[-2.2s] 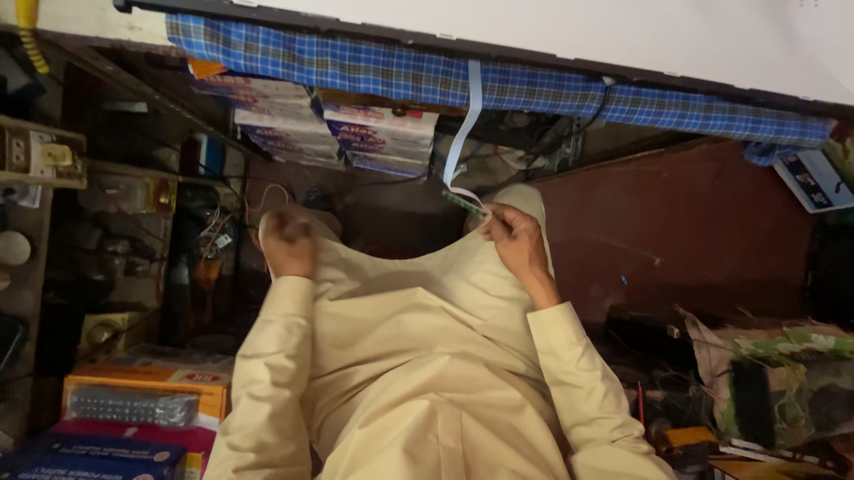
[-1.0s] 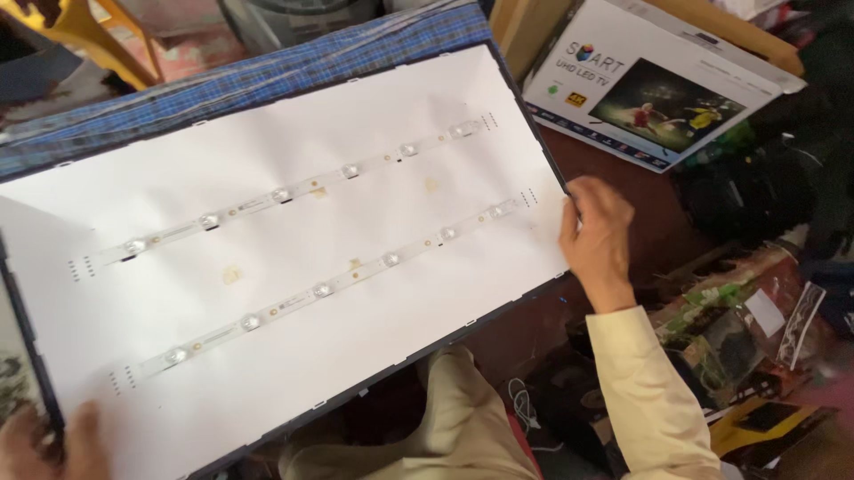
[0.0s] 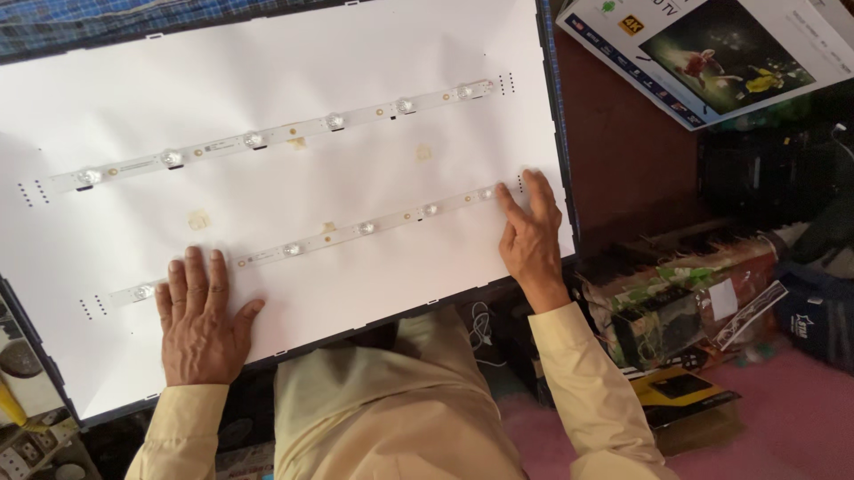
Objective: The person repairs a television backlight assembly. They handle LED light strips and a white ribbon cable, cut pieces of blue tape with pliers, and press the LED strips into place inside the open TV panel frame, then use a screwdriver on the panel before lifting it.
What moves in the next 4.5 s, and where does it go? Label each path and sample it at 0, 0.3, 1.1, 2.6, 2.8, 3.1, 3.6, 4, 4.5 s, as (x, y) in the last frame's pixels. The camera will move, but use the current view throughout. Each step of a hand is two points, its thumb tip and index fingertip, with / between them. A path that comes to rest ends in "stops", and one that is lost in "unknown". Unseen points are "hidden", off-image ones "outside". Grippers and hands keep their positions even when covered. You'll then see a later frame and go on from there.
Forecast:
white TV backlight panel with black frame: (300, 187) (276, 196) stops
blue-handled cutting pliers: hidden hidden outside outside outside outside outside (355, 182) (334, 211)
roll of blue tape: hidden hidden outside outside outside outside outside (115, 434) (259, 331)
left hand: (261, 300)/(215, 253) (263, 296)/(218, 251) (152, 465)/(130, 463) unknown
right hand: (514, 215)/(500, 187) (516, 215)/(501, 187) (243, 377)/(229, 370) outside outside outside (113, 479)/(126, 466) (346, 192)/(355, 161) (288, 338)/(280, 310)

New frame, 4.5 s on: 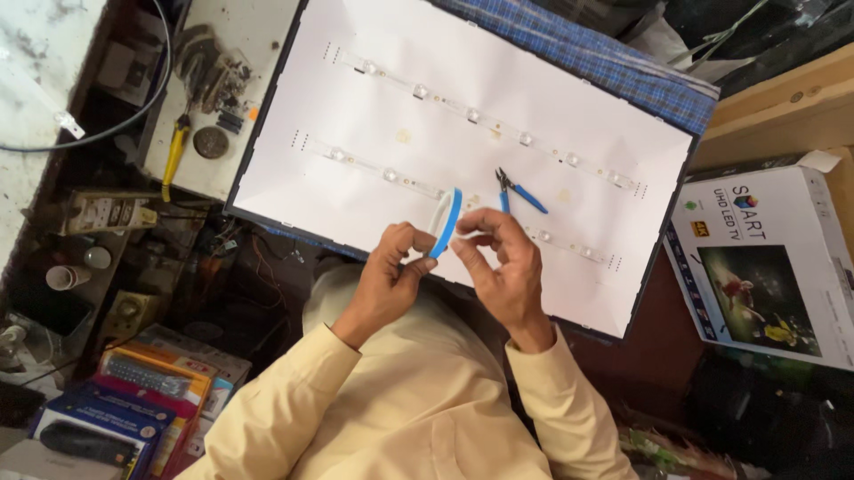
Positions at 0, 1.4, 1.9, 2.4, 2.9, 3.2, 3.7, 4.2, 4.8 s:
blue-handled cutting pliers: (512, 189) (512, 189) (511, 195) (508, 209) (488, 237) (469, 229) (461, 232) (456, 234) (450, 235)
roll of blue tape: (444, 223) (376, 247) (417, 229) (435, 213) (426, 205) (414, 210) (402, 216) (394, 216) (389, 218)
left hand: (430, 261)/(432, 250) (387, 259)/(396, 218) (425, 252)/(440, 207) (436, 241)/(460, 186) (427, 245)/(453, 187) (417, 254)/(449, 195) (409, 260)/(447, 205) (400, 266)/(441, 209) (396, 261)/(436, 208)
right hand: (458, 240)/(467, 218) (419, 215)/(416, 220) (492, 217)/(529, 181) (493, 243)/(520, 201) (488, 245)/(482, 222) (458, 238)/(457, 219) (448, 244)/(445, 224) (443, 246)/(442, 231) (437, 251)/(430, 225)

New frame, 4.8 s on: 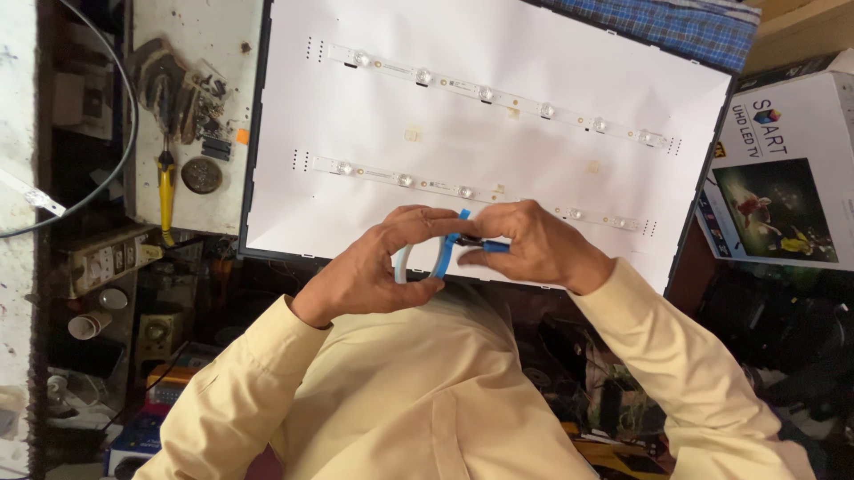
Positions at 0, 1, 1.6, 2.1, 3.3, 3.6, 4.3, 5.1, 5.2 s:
blue-handled cutting pliers: (483, 244) (531, 174) stops
roll of blue tape: (424, 259) (427, 262) (408, 306) (352, 176) (341, 182) stops
small piece of blue tape: hidden (450, 236) (541, 207) (671, 240) (649, 229) (620, 242) (624, 225) (615, 255) (615, 259)
left hand: (433, 288)/(468, 226) (414, 293)/(443, 186) (397, 318)/(444, 249) (416, 223)/(455, 165) (595, 230)/(604, 220) (594, 228)/(601, 217) (594, 231)/(595, 217) (607, 250)/(604, 255) (609, 256)/(604, 258)
right hand: (471, 263)/(459, 236) (457, 227)/(456, 229) (542, 211)/(537, 213) (618, 254)/(666, 241) (620, 242)/(648, 229) (632, 256)/(620, 251) (638, 222)/(629, 226) (630, 264)/(617, 263) (631, 264)/(616, 264)

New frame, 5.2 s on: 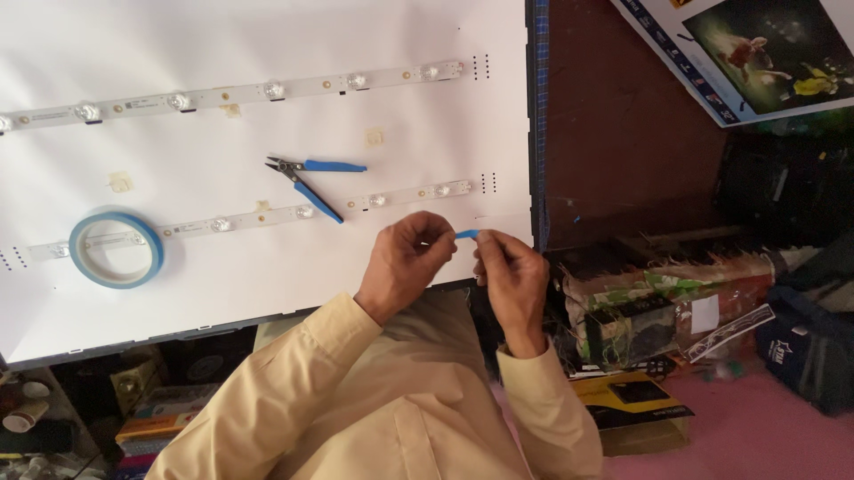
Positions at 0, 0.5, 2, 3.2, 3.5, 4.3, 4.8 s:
small piece of blue tape: (466, 235) (458, 247) (457, 204) (465, 180) (468, 183) (472, 177) (466, 172)
white LED light strip: (263, 217) (263, 217) (261, 217) (275, 204) (278, 197) stops
left hand: (450, 237)/(450, 237) (446, 248)/(445, 239) (437, 198)/(437, 184) (452, 194)/(454, 176) (456, 191)/(459, 172) (451, 189)/(463, 164) (451, 190)/(463, 162)
right hand: (486, 235)/(475, 237) (470, 249)/(467, 242) (462, 212)/(456, 214) (468, 197)/(466, 194) (473, 203)/(471, 198) (471, 193)/(470, 191) (484, 202)/(488, 190)

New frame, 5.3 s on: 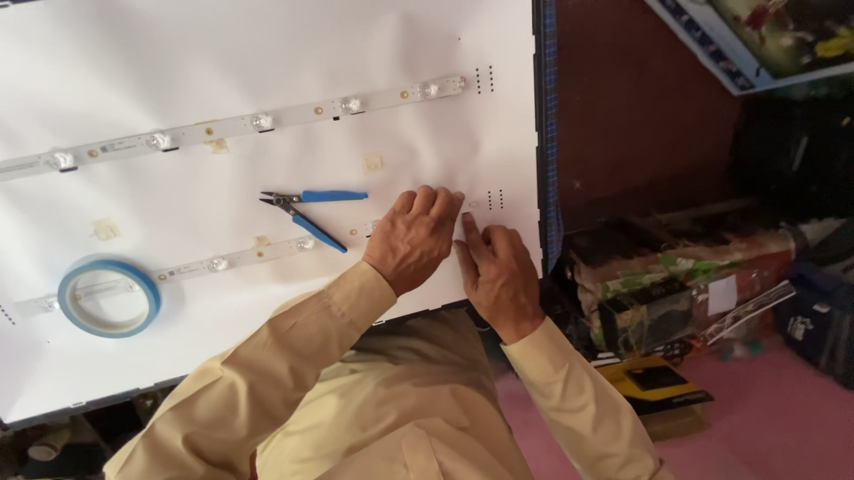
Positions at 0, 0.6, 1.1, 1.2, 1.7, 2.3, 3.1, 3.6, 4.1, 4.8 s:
left hand: (442, 234)/(453, 191) (442, 264)/(459, 219) (454, 255)/(467, 211) (455, 255)/(467, 209) (456, 271)/(448, 235) (485, 295)/(467, 266) (488, 297)/(476, 273) (486, 295)/(476, 272) (483, 294)/(473, 270) (481, 291)/(469, 268)
right hand: (456, 246)/(463, 216) (474, 192)/(482, 184) (475, 181)/(488, 180) (476, 177)/(492, 179) (476, 215)/(475, 206) (477, 221)/(471, 212) (483, 220)/(477, 213) (483, 224)/(476, 219) (476, 217)/(471, 209) (480, 206)/(479, 203)

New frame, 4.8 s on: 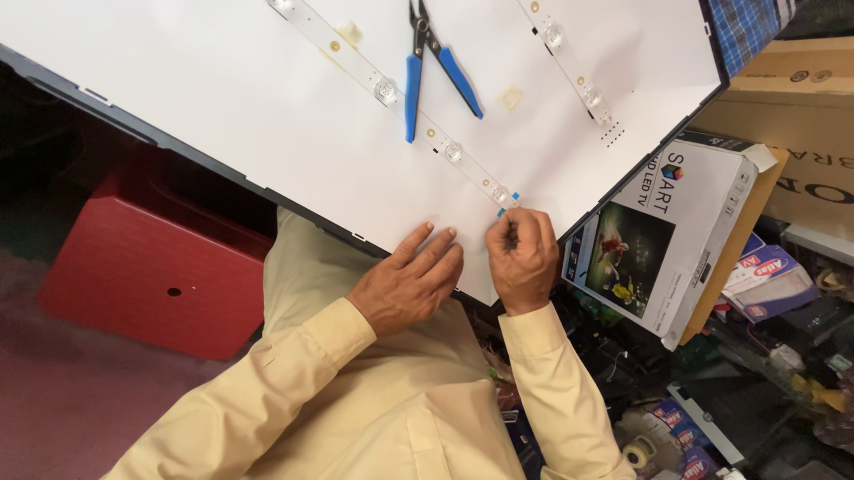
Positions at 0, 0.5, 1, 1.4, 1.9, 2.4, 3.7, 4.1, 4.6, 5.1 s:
small piece of blue tape: (508, 204) (508, 204) (508, 204) (508, 204) (508, 204) (508, 204) (508, 204) (508, 204) (520, 220) (576, 286)
left hand: (446, 282)/(454, 256) (447, 282)/(455, 255) (447, 282)/(455, 255) (447, 283)/(455, 256) (446, 283)/(455, 255) (479, 266)/(482, 236) (483, 203)/(476, 191) (482, 203)/(479, 187) (479, 202)/(483, 183) (478, 214)/(500, 192)
right hand: (502, 216)/(508, 213) (499, 221)/(505, 214) (509, 219)/(517, 214) (498, 223)/(505, 217) (503, 217)/(509, 216) (511, 219)/(518, 219) (498, 229)/(511, 224) (491, 220)/(501, 221) (506, 224)/(514, 225) (579, 276)/(591, 273)

